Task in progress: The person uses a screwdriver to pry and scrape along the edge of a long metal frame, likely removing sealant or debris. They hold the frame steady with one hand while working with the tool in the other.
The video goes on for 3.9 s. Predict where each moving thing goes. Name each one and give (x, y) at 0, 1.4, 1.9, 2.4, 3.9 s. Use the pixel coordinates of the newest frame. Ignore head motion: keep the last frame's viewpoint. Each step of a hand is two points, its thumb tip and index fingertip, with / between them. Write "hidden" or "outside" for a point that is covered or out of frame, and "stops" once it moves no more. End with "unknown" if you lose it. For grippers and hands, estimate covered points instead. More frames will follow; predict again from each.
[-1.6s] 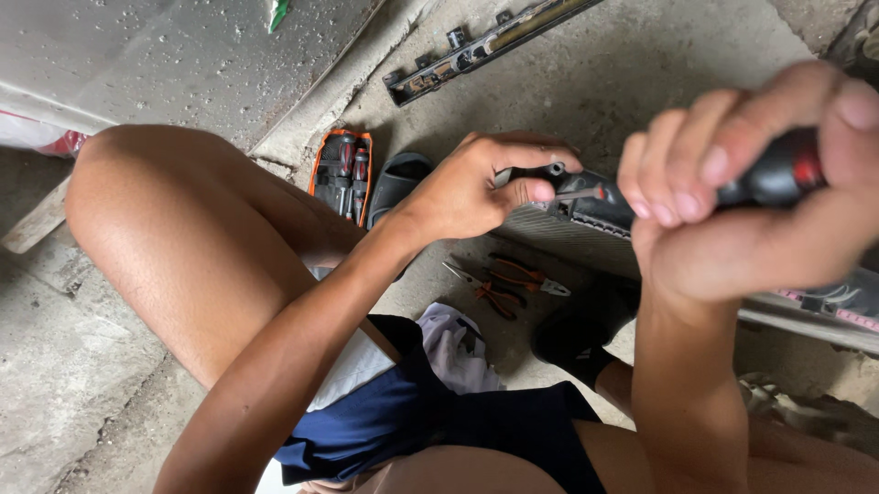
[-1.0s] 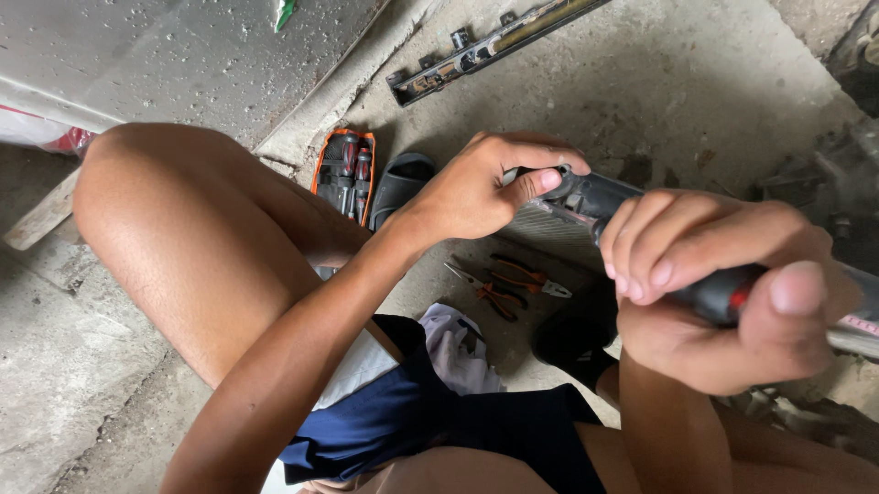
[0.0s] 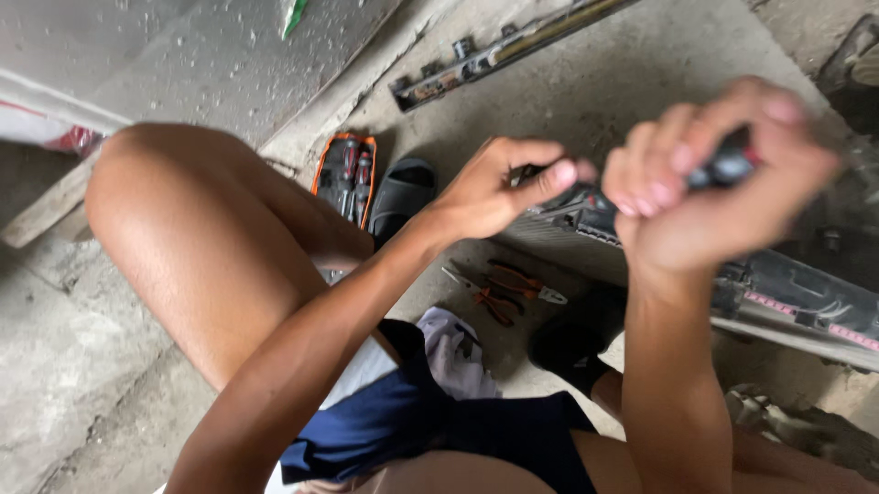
screwdriver with black and red handle: (646, 185) (671, 190) (669, 177) (670, 175) (677, 176)
right hand: (817, 107)/(692, 167) (824, 130)/(747, 195) (834, 103)/(762, 153) (846, 57)/(753, 142) (850, 112)/(758, 175)

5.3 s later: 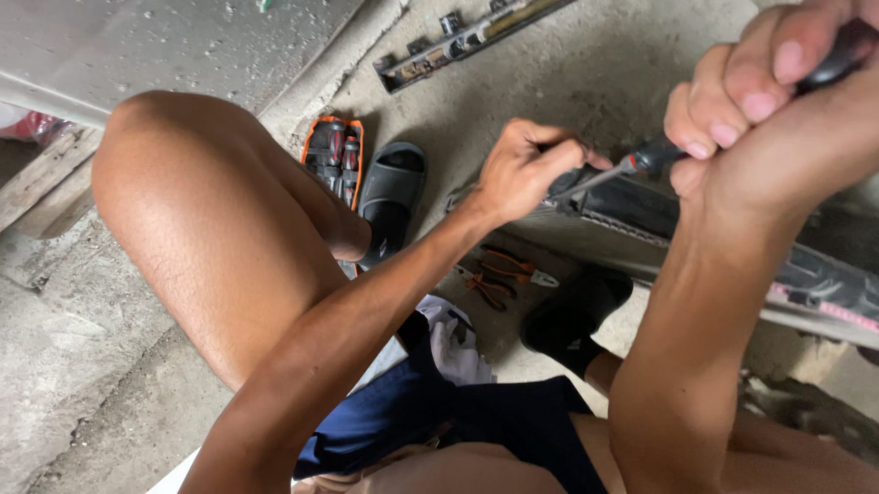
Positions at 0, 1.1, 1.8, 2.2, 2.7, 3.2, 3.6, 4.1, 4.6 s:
screwdriver with black and red handle: (687, 137) (667, 237) (683, 134) (689, 229) (671, 193) (674, 153) (661, 231) (657, 200) (667, 155)
left hand: (578, 148)/(594, 161) (577, 161)/(601, 172) (580, 163)/(596, 176) (582, 168)/(606, 177) (576, 154)/(602, 168) (575, 147)/(604, 161) (575, 153)/(606, 168) (577, 156)/(606, 169) (581, 143)/(608, 158)
right hand: (873, 39)/(787, 105) (833, 216)/(751, 242) (871, 36)/(803, 81) (845, 208)/(767, 243) (837, 136)/(760, 192) (872, 88)/(779, 138) (850, 181)/(760, 217) (847, 136)/(742, 194) (854, 81)/(755, 137)

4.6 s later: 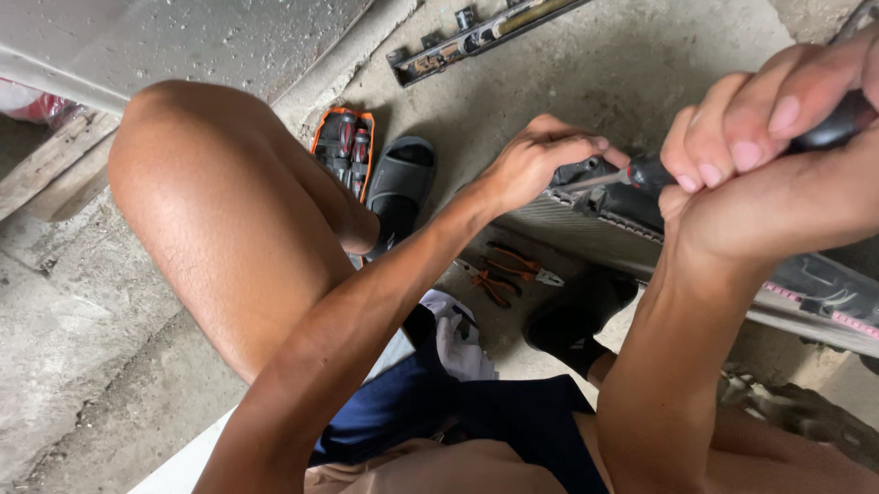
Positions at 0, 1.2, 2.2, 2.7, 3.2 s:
screwdriver with black and red handle: (687, 162) (751, 250) (607, 299) (643, 272) (703, 184)
left hand: (597, 146)/(623, 162) (713, 241)/(703, 114) (730, 316)/(639, 315) (746, 281)/(649, 305) (818, 181)/(747, 220)
right hand: outside/(779, 147) outside/(773, 185) (572, 202)/(558, 174) (576, 230)/(579, 181) (541, 230)/(575, 179)

